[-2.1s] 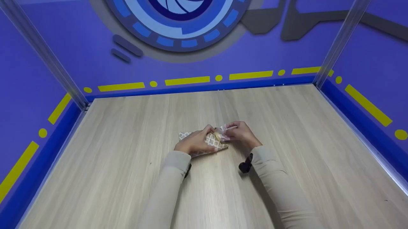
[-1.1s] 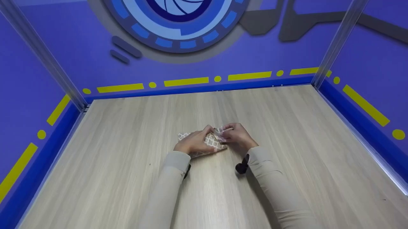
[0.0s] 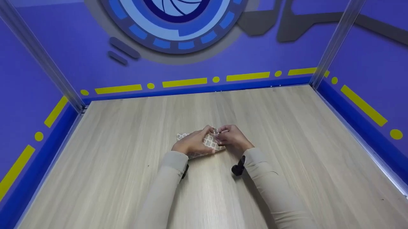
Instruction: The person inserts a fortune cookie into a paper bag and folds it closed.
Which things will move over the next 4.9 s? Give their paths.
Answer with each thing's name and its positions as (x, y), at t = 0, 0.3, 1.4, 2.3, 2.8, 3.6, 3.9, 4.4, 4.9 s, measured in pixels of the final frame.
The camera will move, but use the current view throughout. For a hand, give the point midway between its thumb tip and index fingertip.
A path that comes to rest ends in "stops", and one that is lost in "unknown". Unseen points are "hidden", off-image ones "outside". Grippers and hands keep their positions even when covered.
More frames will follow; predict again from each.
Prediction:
patterned paper bag: (201, 144) (201, 143) (202, 144) (200, 143) (201, 143) (200, 149) (204, 153) (210, 152) (212, 152)
left hand: (217, 144) (217, 145) (217, 144) (218, 144) (218, 140) (208, 135) (206, 139) (205, 140) (203, 138)
right hand: (219, 137) (217, 138) (222, 127) (216, 122) (218, 126) (229, 129) (229, 132) (225, 137) (222, 137)

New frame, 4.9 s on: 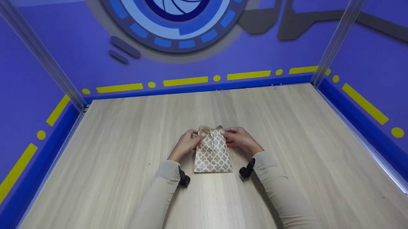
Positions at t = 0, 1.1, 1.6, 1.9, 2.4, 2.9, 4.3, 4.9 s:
right hand: (223, 135) (224, 127) (227, 127) (227, 127) (225, 127) (224, 128) (225, 136) (223, 138)

